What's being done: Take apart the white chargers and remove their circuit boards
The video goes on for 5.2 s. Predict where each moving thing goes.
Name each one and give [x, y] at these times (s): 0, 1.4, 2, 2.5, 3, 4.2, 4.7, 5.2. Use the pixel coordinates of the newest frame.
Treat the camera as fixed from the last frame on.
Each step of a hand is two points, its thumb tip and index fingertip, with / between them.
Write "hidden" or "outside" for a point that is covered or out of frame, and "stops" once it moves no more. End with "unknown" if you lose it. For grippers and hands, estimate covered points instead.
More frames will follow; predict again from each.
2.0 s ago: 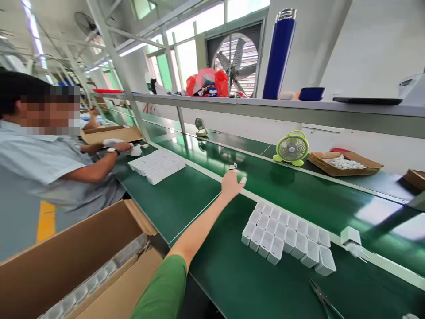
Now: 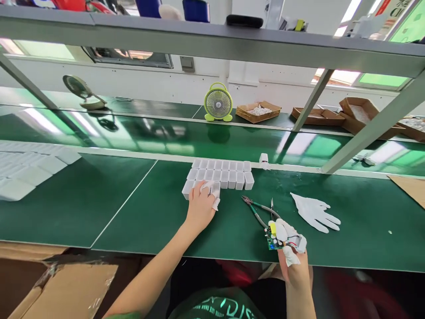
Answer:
circuit board with white plug cap: [282, 236] [279, 263] [274, 267] [274, 269] [273, 268] [239, 238] [238, 234] [242, 233]
white charger shell: [214, 190] [252, 261] [249, 261] [248, 260] [249, 263] [248, 240] stops
left hand: [216, 198]/[218, 198] [254, 271]/[261, 231] [253, 272]/[259, 233] [252, 271]/[259, 235] [251, 270]/[256, 237] [232, 245]/[234, 224] [232, 239]/[240, 233] [238, 230]/[243, 229]
right hand: [282, 242]/[282, 224] [282, 293]/[271, 240] [275, 286]/[268, 244] [280, 288]/[265, 245] [273, 290]/[263, 245] [245, 246]/[245, 230] [242, 247]/[243, 232] [242, 249]/[239, 243]

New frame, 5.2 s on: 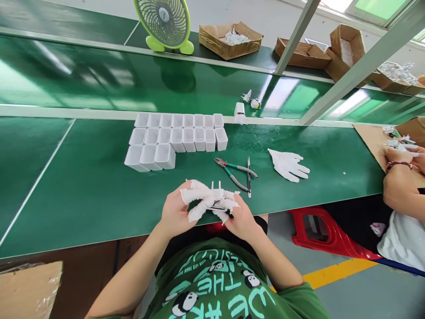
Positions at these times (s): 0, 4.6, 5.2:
circuit board with white plug cap: [216, 198] [286, 144] [259, 63]
white charger shell: [222, 206] [295, 150] [258, 78]
circuit board with white plug cap: [253, 102] [226, 172] [213, 174]
left hand: [209, 199]/[215, 197] [220, 186]/[223, 169] [202, 180]/[208, 167]
right hand: [219, 211]/[215, 206] [277, 171]/[290, 157] [268, 108]/[273, 94]

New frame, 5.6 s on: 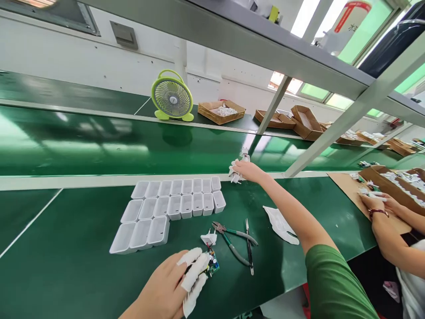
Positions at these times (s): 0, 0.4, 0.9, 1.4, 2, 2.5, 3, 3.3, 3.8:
circuit board with white plug cap: [209, 260] [210, 258] [208, 259] [209, 260] [205, 261] [205, 261] [204, 253] [208, 270] [254, 261]
white charger shell: [159, 231] [159, 231] [159, 231] [159, 231] [159, 231] [163, 227] [176, 242] [183, 243] [193, 260]
white charger with loose plug cap: [235, 171] [232, 194] [229, 232] [238, 164] [82, 177] stops
left hand: [193, 273]/[204, 263] [191, 277]/[202, 271] [194, 278]/[202, 272] [191, 278]/[204, 265] [173, 237]/[169, 229] [163, 237]/[161, 244] [186, 250]/[175, 218] [182, 259]/[182, 223] [189, 273]/[192, 239]
right hand: [240, 173]/[236, 172] [229, 200]/[230, 194] [230, 235]/[234, 232] [238, 161]/[238, 161] [245, 186]/[242, 179] [219, 265]/[218, 258] [219, 264]/[204, 267] [226, 276]/[214, 271] [267, 287]/[254, 233]

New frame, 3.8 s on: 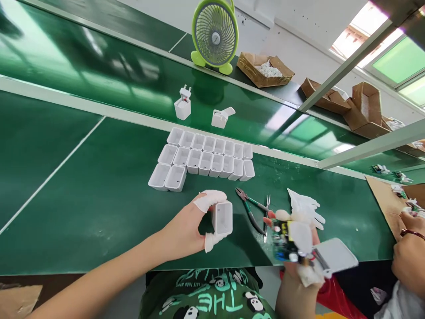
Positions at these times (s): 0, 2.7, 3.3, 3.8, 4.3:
circuit board with white plug cap: [299, 244] hidden [224, 226] [227, 222] [235, 227]
white charger shell: [223, 218] [218, 235] [237, 229] [239, 227] [244, 227]
left hand: [217, 226]/[226, 199] [221, 247]/[236, 210] [221, 254]/[231, 194] [228, 214]/[224, 199] [235, 235]/[245, 238]

